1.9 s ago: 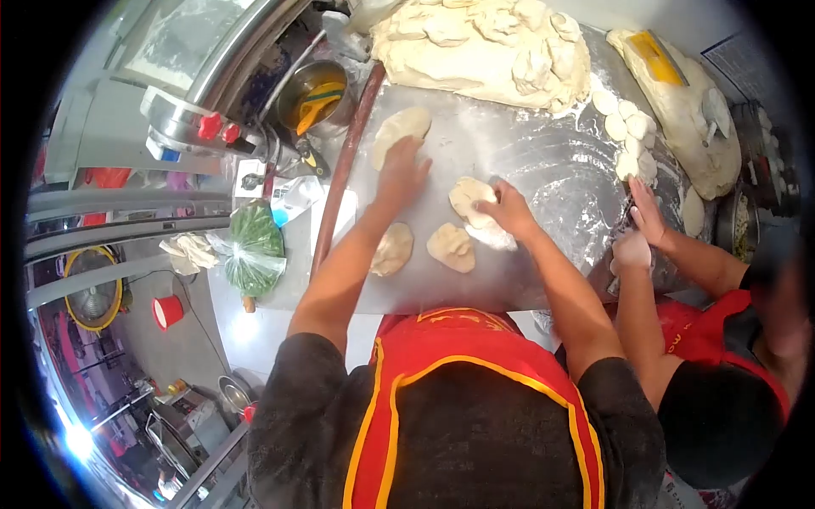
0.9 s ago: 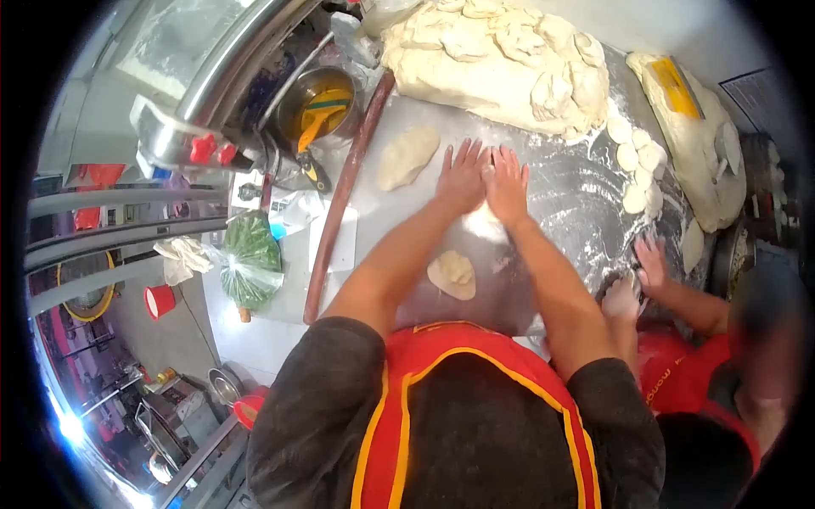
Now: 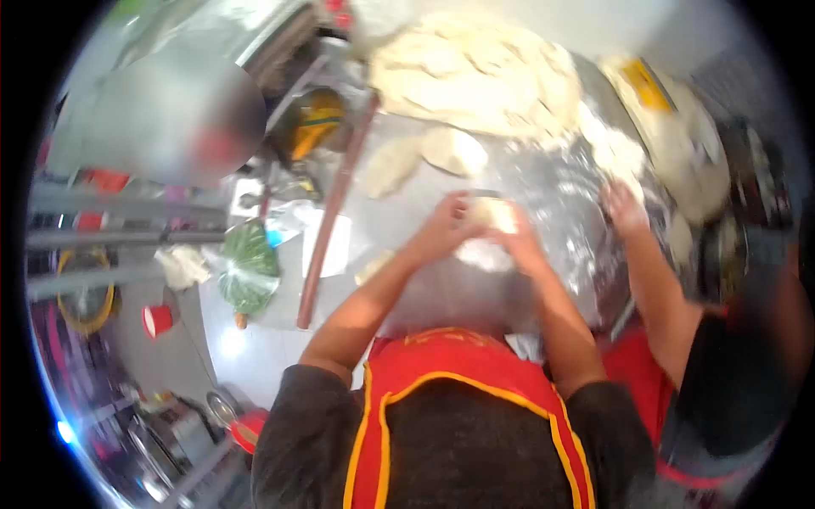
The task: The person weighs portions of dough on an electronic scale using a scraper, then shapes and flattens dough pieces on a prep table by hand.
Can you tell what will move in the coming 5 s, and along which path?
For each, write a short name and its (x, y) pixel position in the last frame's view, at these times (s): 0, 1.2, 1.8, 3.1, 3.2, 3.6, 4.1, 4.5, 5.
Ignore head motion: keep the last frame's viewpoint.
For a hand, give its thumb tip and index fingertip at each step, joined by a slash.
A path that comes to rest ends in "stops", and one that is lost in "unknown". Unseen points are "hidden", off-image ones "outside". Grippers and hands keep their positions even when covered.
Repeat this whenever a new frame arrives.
oval dough piece: (490, 214) (468, 225) hidden (370, 193) stops
oval dough piece: (373, 268) (373, 268) (373, 268) (451, 245) (500, 230) (591, 189) (534, 200) (479, 213) (473, 234)
left hand: (482, 229)/(471, 202) (411, 266)/(409, 257) (445, 272)/(450, 273) (434, 255)/(441, 248) (453, 251)/(451, 230) (437, 254)/(440, 249) (469, 232)/(467, 210) (476, 221)/(472, 191) (463, 239)/(453, 223)
right hand: (490, 232)/(497, 205) (458, 229)/(466, 203) (444, 280)/(440, 261) (442, 256)/(446, 233) (497, 234)/(500, 216) (585, 196)/(597, 185) (463, 222)/(470, 201) (473, 213)/(488, 189) (484, 241)/(488, 223)

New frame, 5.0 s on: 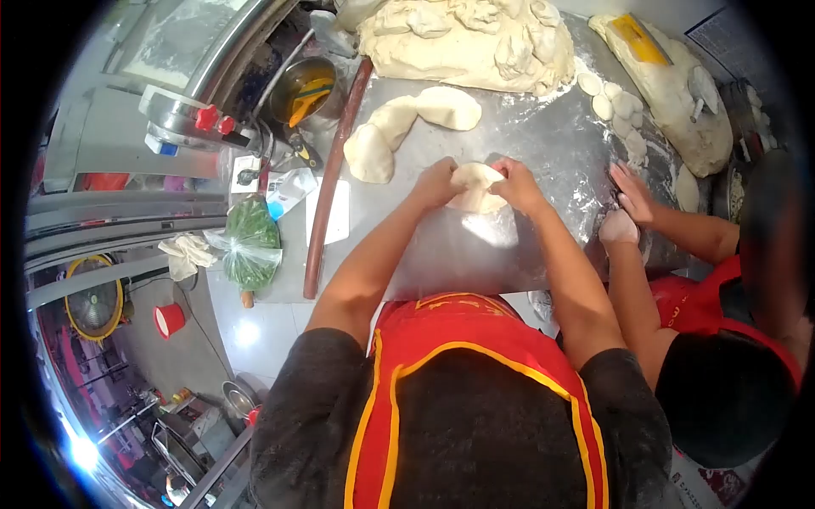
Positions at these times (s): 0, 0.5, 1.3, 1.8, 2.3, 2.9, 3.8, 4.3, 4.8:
oval dough piece: (476, 188) (472, 188) (454, 196) (428, 220) (428, 222) (426, 222) (431, 216) stops
metal flour scoop: (703, 87) (703, 87) (703, 87) (703, 87) (703, 87) (703, 87) (625, 13) outside (533, 69)
left hand: (466, 191)/(455, 176) (477, 190)/(470, 164) (428, 203)/(420, 187) (410, 220)/(398, 214) (412, 219)/(404, 217) (411, 219)/(401, 214) (418, 215)/(401, 197) (549, 73)/(549, 79) (455, 127)/(467, 125)
right hand: (488, 192)/(490, 175) (462, 187)/(472, 161) (454, 194)/(461, 183) (501, 164)/(505, 154) (592, 112)/(598, 108) (688, 104)/(687, 113) (624, 66)/(625, 74) (528, 86)/(534, 81) (580, 69)/(573, 94)

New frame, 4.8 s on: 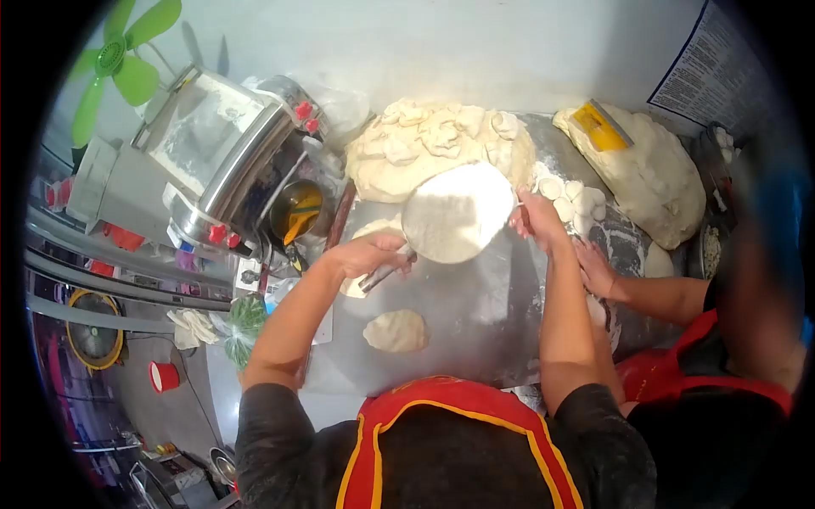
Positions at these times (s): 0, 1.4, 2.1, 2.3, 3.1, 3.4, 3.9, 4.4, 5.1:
oval dough piece: (396, 331) (396, 331) (396, 337) (399, 340) (337, 381) (365, 362) (418, 359) (391, 371) (402, 395)
metal flour scoop: (456, 214) (564, 145) (551, 131) stops
left hand: (405, 262)/(416, 258) (390, 273)/(391, 266) (399, 338)/(386, 316) (399, 338)/(387, 319) (349, 363)/(341, 350) (380, 350)/(377, 328) (429, 351)/(424, 330) (396, 367)/(386, 335) (340, 498)/(342, 498)
right hand: (518, 190)/(513, 215) (579, 166)/(569, 166) (483, 213)/(493, 197) (471, 240)/(483, 221) (472, 272)/(487, 252) (390, 319)/(389, 294) (432, 343)/(430, 318) (422, 347)/(422, 325) (425, 382)/(424, 362)

